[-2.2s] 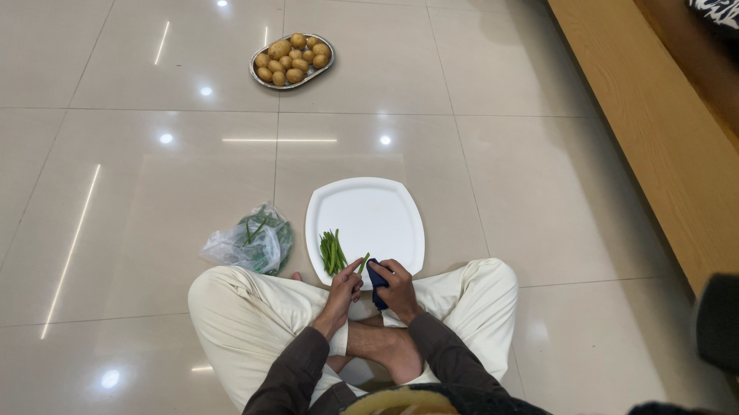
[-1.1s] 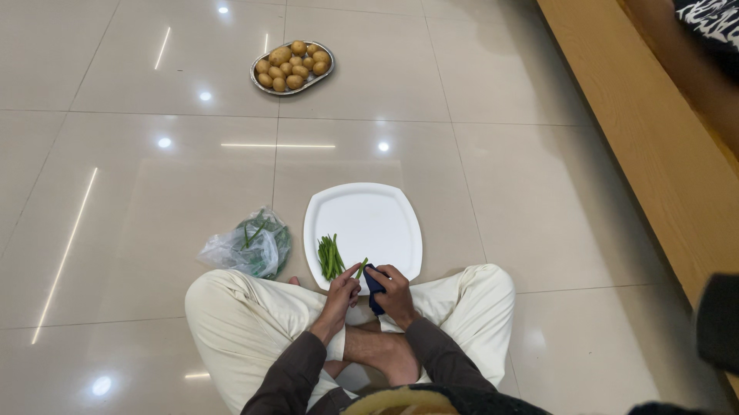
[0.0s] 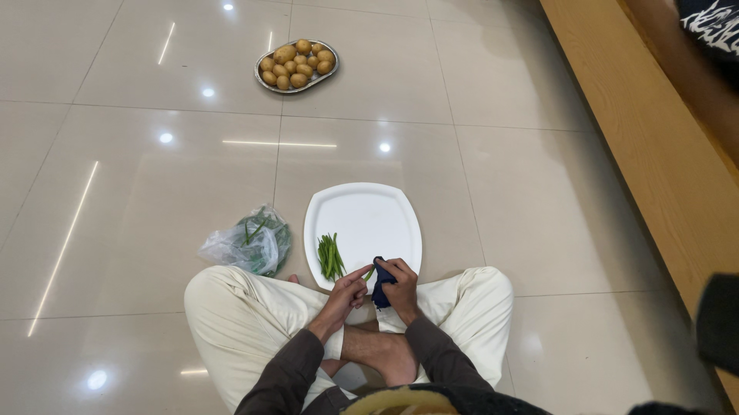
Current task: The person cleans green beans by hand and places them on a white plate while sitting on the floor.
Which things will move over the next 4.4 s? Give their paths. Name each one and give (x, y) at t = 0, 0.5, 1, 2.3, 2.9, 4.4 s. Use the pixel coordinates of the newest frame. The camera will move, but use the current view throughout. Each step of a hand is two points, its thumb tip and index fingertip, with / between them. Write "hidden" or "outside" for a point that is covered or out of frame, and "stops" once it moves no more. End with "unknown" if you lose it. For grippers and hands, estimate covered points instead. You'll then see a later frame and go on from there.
dark blue cloth: (382, 286) (391, 272) (391, 270) (394, 271) (379, 279) (369, 294)
right hand: (388, 281)/(378, 258) (396, 271)/(406, 246) (398, 274)/(401, 245) (395, 272)/(417, 236) (383, 280)/(383, 257) (375, 292)/(363, 271)

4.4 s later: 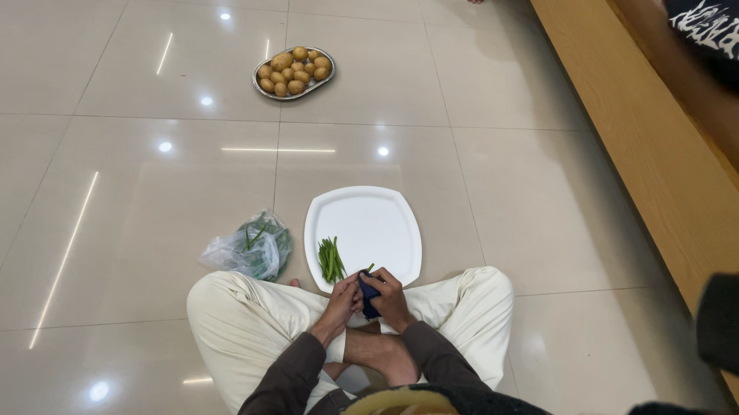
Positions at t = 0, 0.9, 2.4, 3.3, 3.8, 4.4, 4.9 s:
dark blue cloth: (368, 296) (349, 298) (345, 304) (361, 293) stops
single green bean: (367, 271) (358, 270) (351, 274) (355, 279) (357, 281) (353, 272) (360, 268)
left hand: (357, 284)/(366, 273) (337, 270)/(354, 263) (335, 271)/(349, 260) (352, 288)/(349, 260) (351, 282)/(361, 273) stops
right hand: (374, 295)/(361, 274) (349, 309)/(346, 285) (352, 315)/(340, 292) (363, 301)/(355, 277) (368, 296)/(360, 277) (376, 296)/(365, 271) (372, 301)/(359, 276)

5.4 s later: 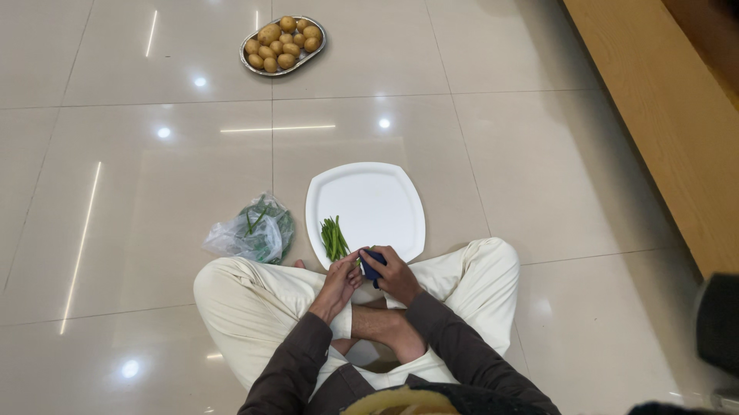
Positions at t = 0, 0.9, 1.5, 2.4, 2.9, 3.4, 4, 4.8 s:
dark blue cloth: (371, 265) (372, 270) (361, 261) (351, 266) (369, 287) (379, 257) (377, 264) (370, 274)
single green bean: (361, 256) (367, 250) (360, 243) (350, 243) (349, 257) (362, 257) (360, 253) (367, 249)
left hand: (355, 263)/(367, 250) (356, 264)/(367, 250) (347, 257)/(361, 250) (340, 252)/(354, 242) (344, 253)/(354, 242) (360, 262)/(367, 248) (355, 259)/(362, 246) (357, 254)/(367, 259)
right hand: (376, 278)/(359, 254) (377, 276)/(361, 257) (364, 272)/(359, 250) (358, 276)/(352, 254) (374, 283)/(357, 268) (384, 263)/(371, 242) (384, 271)/(374, 246) (382, 279)/(364, 256)

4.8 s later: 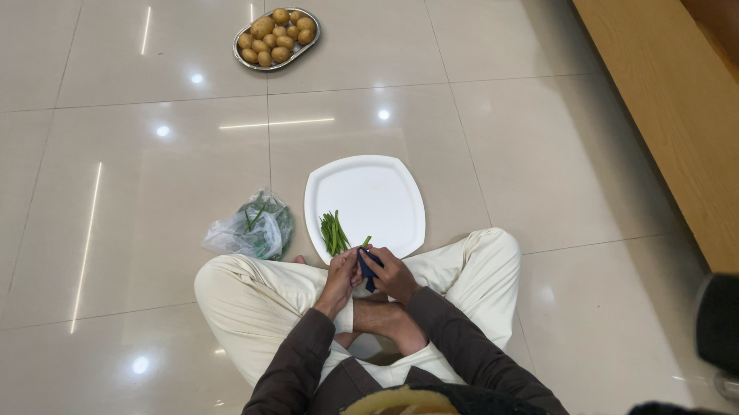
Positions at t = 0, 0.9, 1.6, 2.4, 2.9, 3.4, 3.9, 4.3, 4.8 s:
dark blue cloth: (368, 269) (376, 258) (363, 293) (368, 271) (371, 258) (382, 252) (369, 267) stops
single green bean: (365, 243) (357, 244) (346, 253) (352, 254) (358, 252) (360, 248) (369, 243) (363, 242) (361, 242)
left hand: (355, 249)/(366, 253) (352, 250)/(360, 241) (326, 245)/(350, 235) (334, 245)/(355, 235) (354, 253)/(358, 241) (355, 251)/(363, 247) (358, 253)/(369, 244) (358, 254)/(369, 246) (353, 251)/(358, 255)
right hand: (381, 274)/(362, 251) (378, 257)/(375, 235) (358, 284)/(347, 271) (372, 275)/(359, 257) (382, 262)/(370, 237) (389, 255)/(382, 229) (378, 267)/(365, 249) (379, 265)/(367, 246) (372, 271)/(359, 253)

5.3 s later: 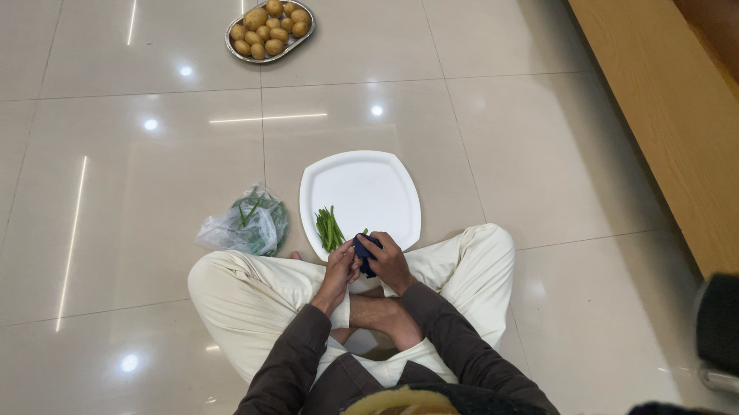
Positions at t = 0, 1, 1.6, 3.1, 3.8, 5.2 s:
dark blue cloth: (365, 252) (341, 263) (379, 255) (383, 247) (370, 262) (368, 289)
single green bean: (364, 233) (348, 237) (356, 215) (364, 244) (366, 240) (356, 244)
left hand: (352, 247)/(364, 239) (316, 239)/(346, 229) (348, 245)/(353, 232) (362, 253)/(366, 240) (354, 253)/(363, 244) (344, 247)/(356, 238)
right hand: (367, 256)/(358, 237) (344, 270)/(341, 253) (381, 249)/(373, 232) (386, 251)/(375, 230) (371, 262)/(358, 245) (363, 280)/(352, 271)

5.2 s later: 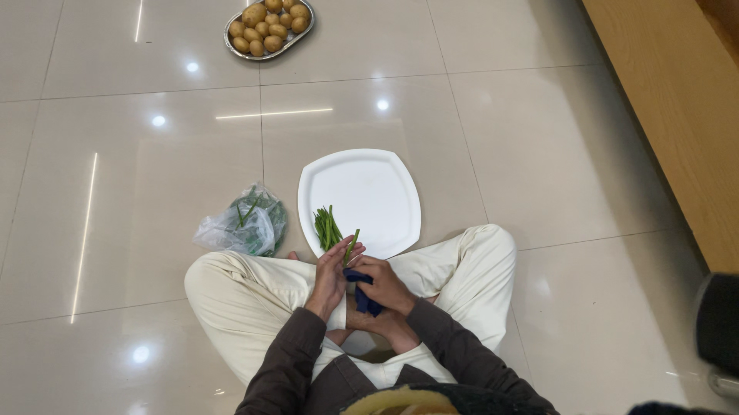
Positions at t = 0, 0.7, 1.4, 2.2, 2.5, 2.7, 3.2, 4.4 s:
dark blue cloth: (364, 292) (369, 272) (368, 264) (343, 284) (354, 273) (346, 273) (378, 267) (382, 260)
left hand: (340, 248)/(352, 238) (354, 255)/(364, 245) (355, 255)/(365, 247) (343, 251)/(348, 237) (343, 248)/(353, 238) (341, 250)/(349, 238) (352, 249)/(361, 247) (358, 253)/(365, 241)
right hand: (358, 283)/(347, 273) (369, 265)/(362, 247) (373, 268)/(360, 247) (346, 292)/(341, 275) (357, 272)/(353, 254) (347, 287)/(345, 266) (384, 273)/(371, 252) (392, 260)/(382, 240)

